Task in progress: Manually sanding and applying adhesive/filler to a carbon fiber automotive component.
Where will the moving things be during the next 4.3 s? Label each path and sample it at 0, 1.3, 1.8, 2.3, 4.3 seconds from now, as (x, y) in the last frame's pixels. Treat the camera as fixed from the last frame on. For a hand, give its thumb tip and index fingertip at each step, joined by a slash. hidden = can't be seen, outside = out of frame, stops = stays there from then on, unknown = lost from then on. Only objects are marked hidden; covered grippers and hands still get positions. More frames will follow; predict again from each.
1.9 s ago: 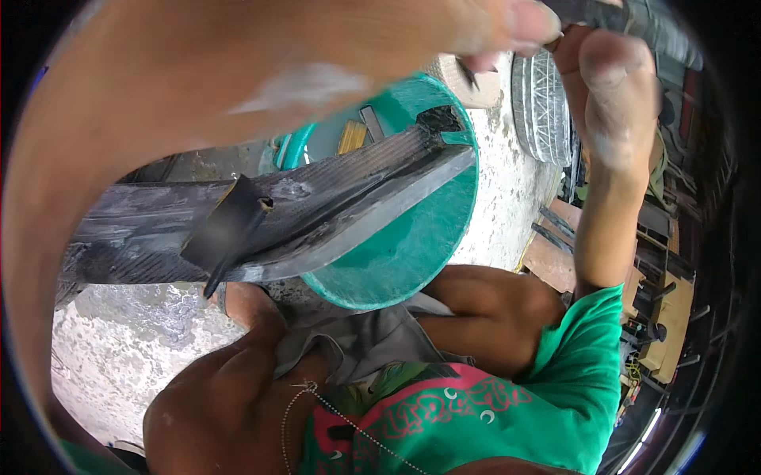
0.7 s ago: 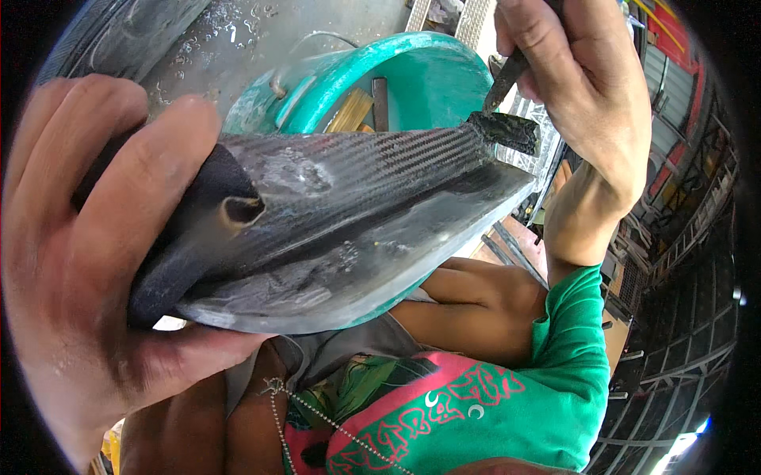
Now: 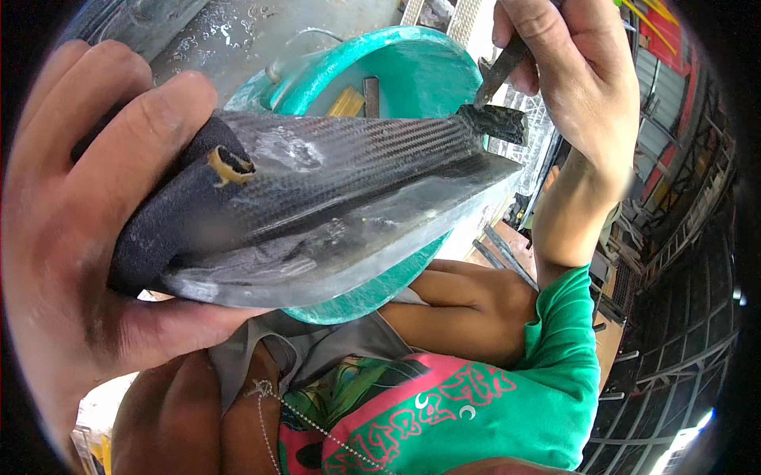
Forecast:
long carbon fiber automotive panel: (333, 204) (304, 210) (344, 183) (371, 173) (337, 200)
thin metal scraper blade with taped handle: (517, 50) (526, 60) (587, 219) (570, 213) (549, 220)
folded black sandpaper: (184, 204) (166, 218) (193, 188) (212, 176) (190, 199)
left hand: (207, 304)/(173, 84) (192, 319)/(151, 103) (192, 316)/(158, 92) (194, 297)/(176, 71) (207, 311)/(167, 101)
right hand: outside outside (587, 208)/(661, 251) (540, 196)/(558, 198) (512, 223)/(566, 226)

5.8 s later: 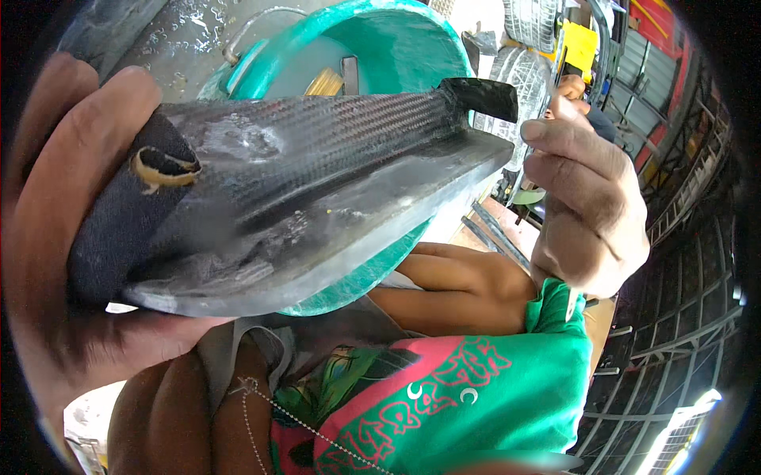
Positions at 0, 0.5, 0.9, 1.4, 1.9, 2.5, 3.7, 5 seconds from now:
long carbon fiber automotive panel: (309, 196) (297, 202) (291, 211) (290, 213) (302, 197) (301, 205) (356, 244) (353, 246)
thin metal scraper blade with taped handle: (573, 297) (544, 170) (479, 47) (475, 31) (453, 26) (434, 41) (469, 28) (504, 59)
folded black sandpaper: (131, 208) (111, 220) (113, 237) (115, 239) (123, 222) (122, 219) (113, 291) (117, 284)
left hand: (143, 306)/(107, 91) (127, 286)/(98, 116) (135, 302)/(108, 136) (142, 322)/(91, 119) (130, 313)/(88, 105) (142, 308)/(122, 87) (174, 385)/(75, 120) (159, 369)/(68, 137)
right hand: (511, 193)/(562, 225) (615, 69)/(616, 31) outside outside outside (416, 3)/outside outside (478, 17)/outside

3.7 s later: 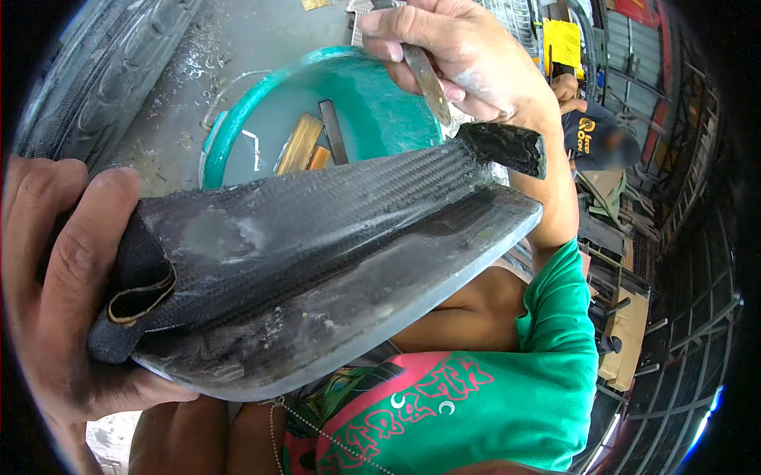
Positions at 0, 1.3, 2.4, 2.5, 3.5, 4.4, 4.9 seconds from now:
long carbon fiber automotive panel: (321, 261) (319, 264) (314, 280) (314, 278) (309, 273) (313, 282) (308, 263)
thin metal scraper blade with taped handle: (413, 53) (437, 75) (390, 79) (389, 82) (433, 61) (413, 80) (436, 64)
folded black sandpaper: (133, 291) (137, 289) (133, 305) (135, 300) (131, 295) (135, 307) (129, 292)
left hand: (178, 379)/(107, 175) (168, 367)/(102, 185) (157, 381)/(89, 193) (165, 394)/(96, 196) (171, 377)/(95, 193) (183, 385)/(104, 199) (171, 378)/(100, 197)
right hand: (367, 22)/(351, 4) (394, 45)/(348, 18) (329, 43)/(296, 33) (325, 58)/(294, 47) (394, 2)/outside (381, 18)/outside (404, 21)/(396, 4)

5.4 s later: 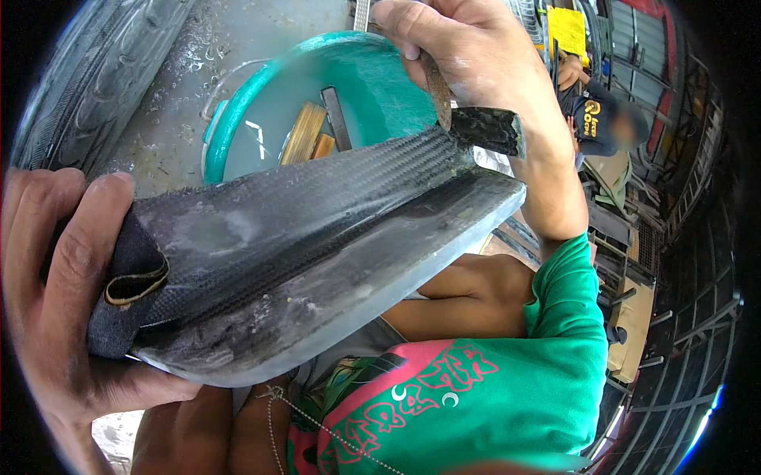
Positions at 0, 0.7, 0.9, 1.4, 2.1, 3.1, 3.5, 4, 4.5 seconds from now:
long carbon fiber automotive panel: (315, 252) (309, 258) (315, 262) (292, 249) (277, 222) (275, 221) (266, 208) (289, 221) (287, 211)
thin metal scraper blade with taped handle: (429, 62) (417, 59) (420, 60) (401, 50) (481, 42) (476, 75) (527, 97) (577, 125) (521, 123)
folded black sandpaper: (128, 287) (134, 294) (134, 298) (125, 285) (137, 246) (152, 244) (163, 226) (133, 254) (120, 254)
left hand: (188, 389)/(105, 181) (170, 382)/(103, 189) (169, 384)/(99, 193) (160, 354)/(101, 189) (154, 320)/(113, 157) (166, 311)/(116, 164) (179, 301)/(129, 163) (168, 336)/(113, 167) (204, 375)/(111, 151)
right hand: (387, 7)/outside outside outside outside/(361, 3) (429, 26)/outside (394, 94)/(426, 92) (463, 172)/(444, 134) (511, 94)/(485, 59) (511, 141)/(448, 130)

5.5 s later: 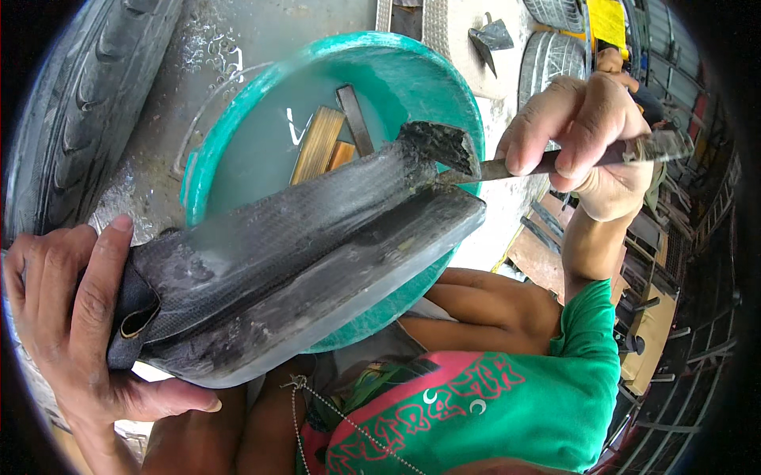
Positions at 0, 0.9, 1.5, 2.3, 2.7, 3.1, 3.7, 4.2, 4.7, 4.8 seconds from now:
long carbon fiber automotive panel: (297, 261) (302, 255) (296, 260) (300, 265) (305, 264) (302, 268) (297, 256) (290, 246) (295, 255) (294, 258)
thin metal scraper blade with taped handle: (553, 162) (537, 160) (537, 167) (547, 140) (543, 141) (534, 170) (520, 164) (498, 165) (506, 126) (532, 127)
right hand: (564, 213)/(568, 173) (547, 181)/(570, 139) (518, 198)/(563, 168) (518, 181)/(556, 139) (559, 176)/(553, 124) (556, 234)/(564, 161) (504, 208)/(545, 170) (517, 216)/(530, 175) (505, 165)/(526, 118) (501, 175)/(531, 129)

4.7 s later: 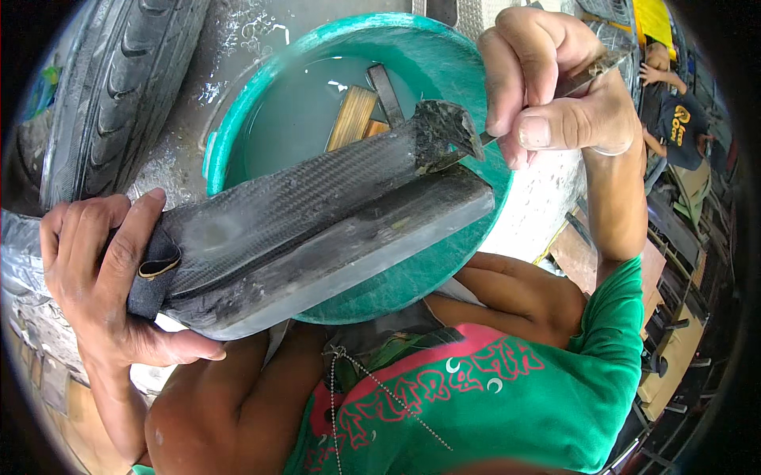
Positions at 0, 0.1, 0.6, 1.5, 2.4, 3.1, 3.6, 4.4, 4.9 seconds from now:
thin metal scraper blade with taped handle: (529, 109) (557, 112) (547, 145) (566, 106) (547, 182) (562, 147) (506, 167) (439, 84) (430, 87)
left hand: (229, 355)/(147, 200) (228, 354)/(150, 198) (229, 354)/(148, 189) (226, 354)/(147, 191) (227, 352)/(148, 193) (226, 350)/(146, 192) (225, 348)/(145, 186) (224, 348)/(144, 188) (209, 315)/(153, 189)
right hand: (527, 151)/(552, 102) (522, 161)/(556, 114) (562, 171)/(571, 149) (532, 142)/(550, 132) (529, 218)/(563, 200) (564, 189)/(573, 149) (551, 207)/(594, 188) outside outside

